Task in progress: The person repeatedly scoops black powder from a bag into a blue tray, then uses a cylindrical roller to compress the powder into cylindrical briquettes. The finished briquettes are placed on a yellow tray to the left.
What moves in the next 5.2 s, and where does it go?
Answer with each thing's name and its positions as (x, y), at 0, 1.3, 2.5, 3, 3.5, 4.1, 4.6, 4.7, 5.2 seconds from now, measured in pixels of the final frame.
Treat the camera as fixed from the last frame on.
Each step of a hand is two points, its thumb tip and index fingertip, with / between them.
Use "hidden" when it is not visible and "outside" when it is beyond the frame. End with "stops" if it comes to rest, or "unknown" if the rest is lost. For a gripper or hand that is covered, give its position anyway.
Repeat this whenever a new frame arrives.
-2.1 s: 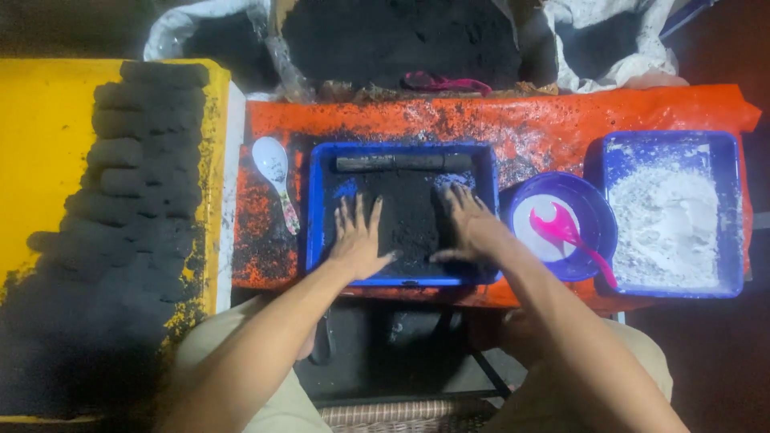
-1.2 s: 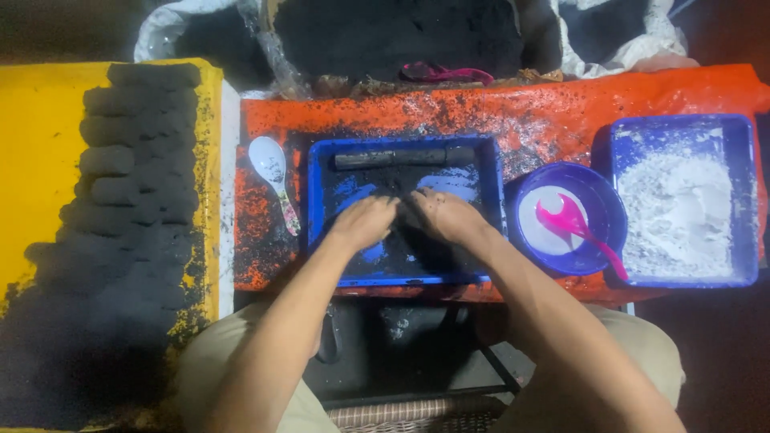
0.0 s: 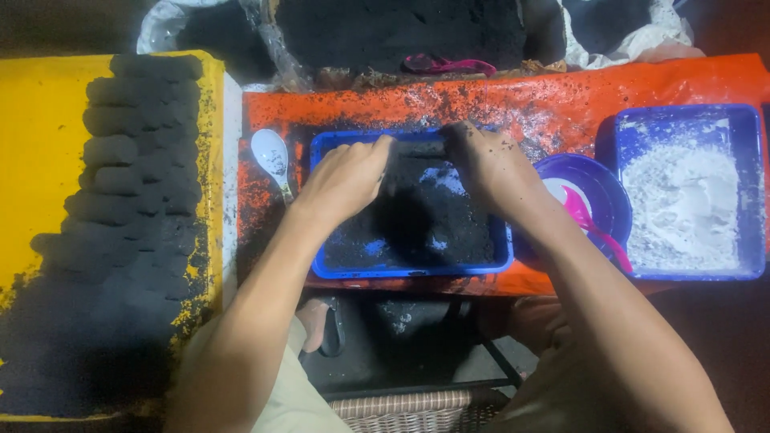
left hand: (373, 175)/(386, 149) (392, 161)/(390, 169) (380, 163)/(394, 137) (373, 159)/(372, 172) (374, 174)/(384, 165) (409, 245)/(405, 183) (395, 212)/(398, 198) (392, 200)/(398, 186) (378, 189)/(383, 184)
right hand: (453, 154)/(448, 143) (467, 128)/(465, 138) (448, 145)/(442, 138) (465, 156)/(470, 163) (460, 179)/(440, 167) (403, 231)/(402, 192) (427, 216)/(416, 187) (440, 205)/(429, 169) (459, 172)/(461, 149)

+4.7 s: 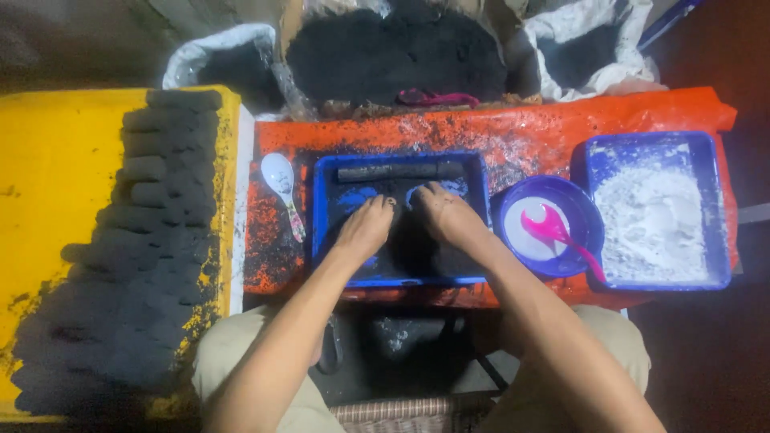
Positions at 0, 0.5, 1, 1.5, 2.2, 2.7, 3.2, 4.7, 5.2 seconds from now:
left hand: (385, 217)/(391, 205) (372, 205)/(376, 201) (375, 193)/(385, 185) (369, 186)/(374, 184) (372, 187)/(372, 189) (369, 185)/(378, 175) (374, 189)/(377, 188) (381, 253)/(390, 214) (368, 198)/(376, 174)
right hand: (429, 222)/(419, 190) (441, 190)/(442, 171) (454, 196)/(442, 175) (444, 180)/(446, 171) (440, 156)/(444, 170) (449, 171)/(436, 151) (444, 153)/(447, 163) (409, 244)/(399, 215) (422, 203)/(419, 175)

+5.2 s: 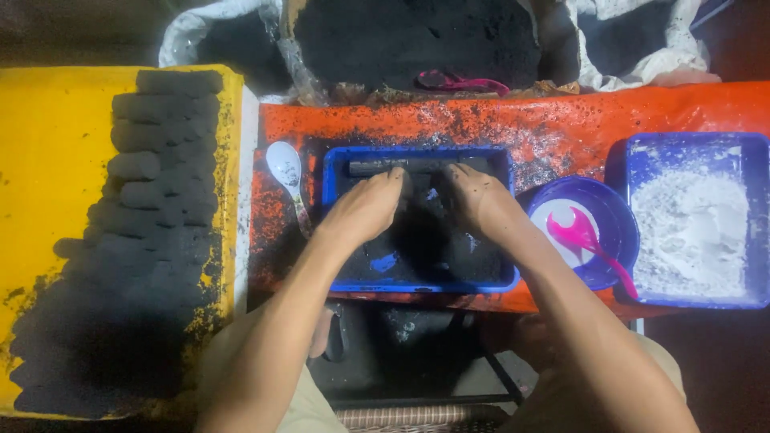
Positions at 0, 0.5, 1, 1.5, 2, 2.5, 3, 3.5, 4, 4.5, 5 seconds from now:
left hand: (386, 205)/(395, 176) (395, 187)/(400, 173) (386, 172)/(393, 163) (398, 176)/(407, 174) (396, 173)/(393, 184) (388, 179)/(404, 145) (402, 176)/(397, 185) (396, 258)/(388, 191) (414, 272)/(415, 196) (384, 277)/(403, 209) (406, 261)/(396, 198)
right hand: (445, 208)/(443, 176) (454, 190)/(453, 175) (467, 178)/(469, 162) (473, 164)/(467, 156) (478, 172)/(475, 153) (478, 155)/(469, 138) (489, 180)/(484, 157) (442, 244)/(438, 199) (401, 263)/(412, 202) (444, 281)/(436, 201) (420, 261)/(438, 191)

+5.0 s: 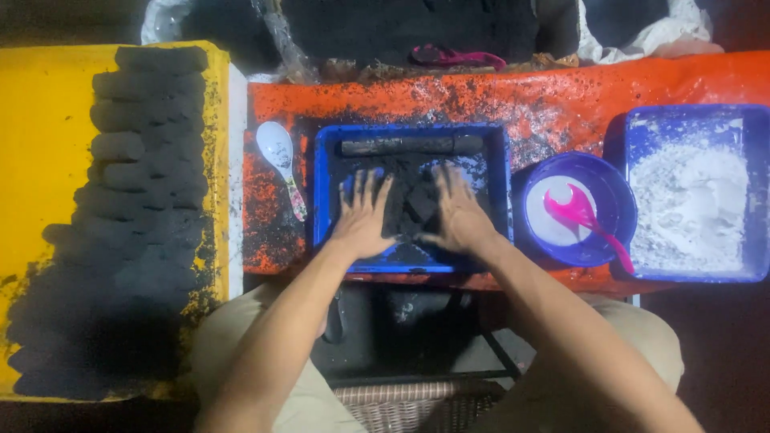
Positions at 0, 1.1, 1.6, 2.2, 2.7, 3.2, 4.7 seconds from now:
left hand: (402, 242)/(392, 177) (390, 261)/(399, 191) (398, 242)/(407, 191) (387, 198)/(394, 175) (383, 180)/(389, 163) (377, 171)/(389, 140) (384, 152)/(386, 152)
right hand: (416, 241)/(435, 170) (424, 266)/(432, 184) (420, 221)/(409, 189) (451, 212)/(433, 160) (465, 161)/(466, 152) (466, 134)/(470, 128) (472, 145)/(474, 131)

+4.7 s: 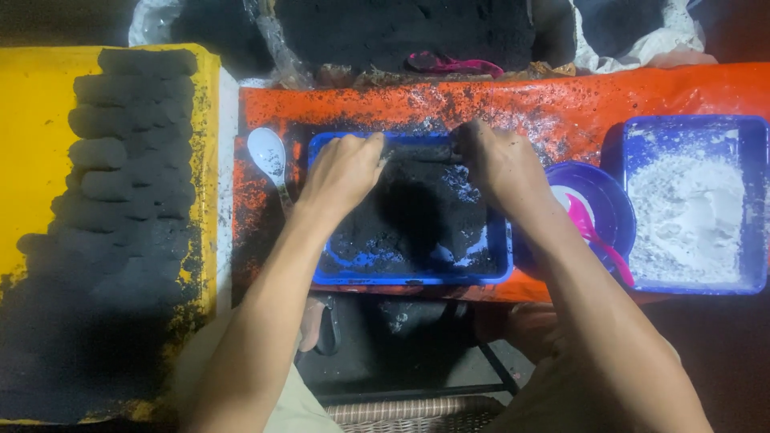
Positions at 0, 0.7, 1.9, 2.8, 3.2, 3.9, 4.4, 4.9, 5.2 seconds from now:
left hand: (379, 162)/(380, 161) (370, 167)/(376, 173) (392, 176)/(379, 179) (394, 247)/(401, 189) (382, 216)/(395, 187) (381, 168)/(385, 165) (364, 169)/(371, 159) (367, 167)/(376, 145) (360, 173)/(372, 147)
right hand: (470, 154)/(471, 140) (458, 146)/(460, 138) (447, 170)/(443, 165) (411, 234)/(405, 194) (428, 223)/(415, 189) (451, 158)/(449, 142) (462, 153)/(468, 142) (457, 145)/(455, 125) (468, 151)/(471, 142)

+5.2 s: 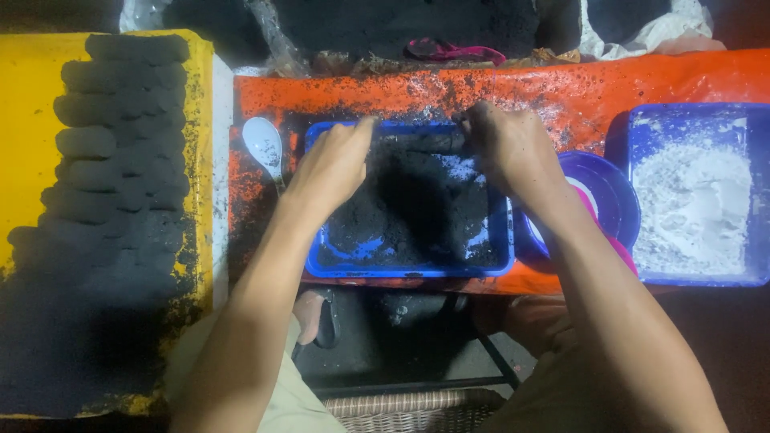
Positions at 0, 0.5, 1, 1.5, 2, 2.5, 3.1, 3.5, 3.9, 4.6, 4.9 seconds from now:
left hand: (358, 163)/(370, 135) (380, 170)/(381, 161) (383, 207)/(383, 203) (386, 188)/(383, 193) (405, 255)/(404, 176) (384, 225)/(395, 200) (371, 181)/(381, 165) (372, 163)/(368, 154) (347, 154)/(359, 142) (358, 161)/(375, 140) (380, 160)/(374, 169)
right hand: (470, 140)/(474, 130) (461, 133)/(466, 130) (469, 144)/(480, 153) (474, 167)/(477, 168) (414, 256)/(419, 178) (423, 214)/(409, 193) (462, 168)/(462, 147) (477, 162)/(470, 138) (480, 136)/(487, 127) (466, 144)/(462, 137) (456, 139)/(470, 157)

